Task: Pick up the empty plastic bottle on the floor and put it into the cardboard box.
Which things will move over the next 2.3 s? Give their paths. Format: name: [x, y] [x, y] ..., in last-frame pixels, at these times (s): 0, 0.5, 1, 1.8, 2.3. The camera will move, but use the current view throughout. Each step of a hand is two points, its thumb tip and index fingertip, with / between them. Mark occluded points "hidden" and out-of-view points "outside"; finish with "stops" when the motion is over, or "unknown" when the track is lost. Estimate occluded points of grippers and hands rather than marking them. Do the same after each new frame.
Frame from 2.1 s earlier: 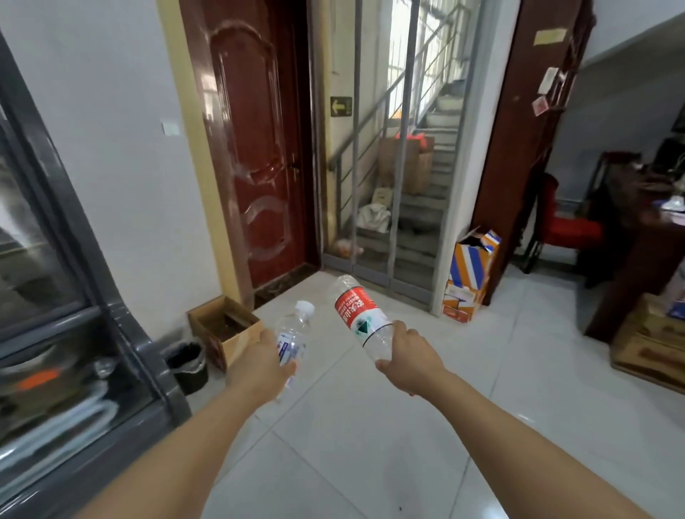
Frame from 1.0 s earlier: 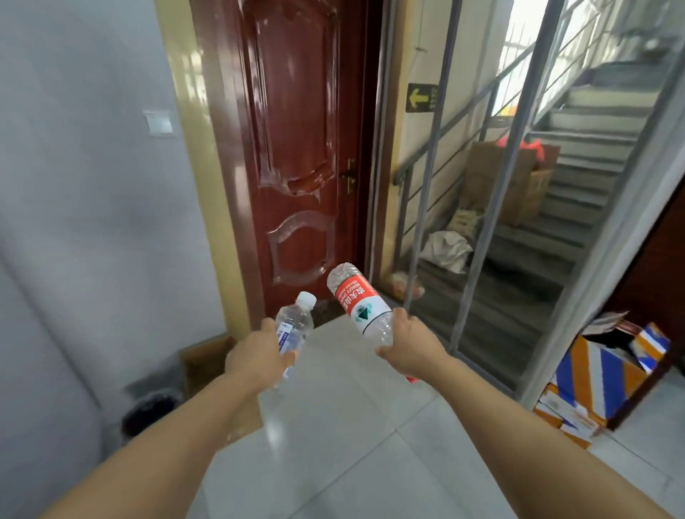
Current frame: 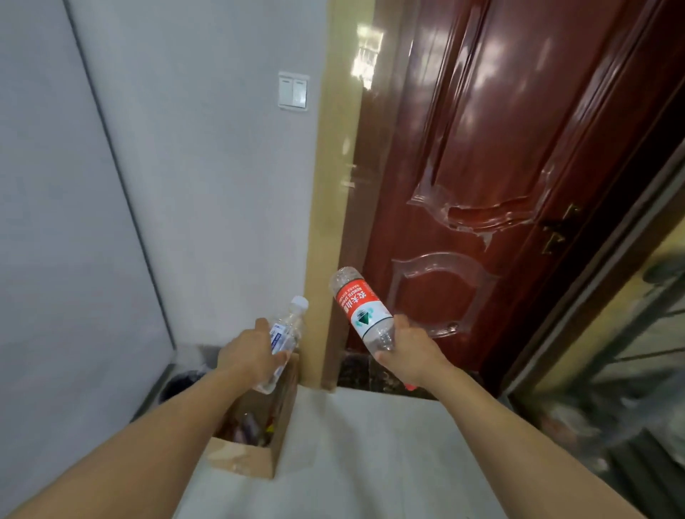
clear plastic bottle with red label and red cap: [368, 317] [324, 259] [278, 280] [261, 340] [263, 373]
small clear bottle with blue label and white cap: [280, 339] [277, 287] [253, 318] [245, 373] [253, 400]
left hand: [290, 347]/[268, 331] [285, 289]/[264, 282] [264, 319]/[238, 321] [252, 369]/[235, 380] [257, 396]/[240, 407]
right hand: [376, 349]/[395, 325] [335, 276]/[341, 259] [293, 290]/[289, 275] [272, 345]/[269, 336] [270, 379]/[268, 368]

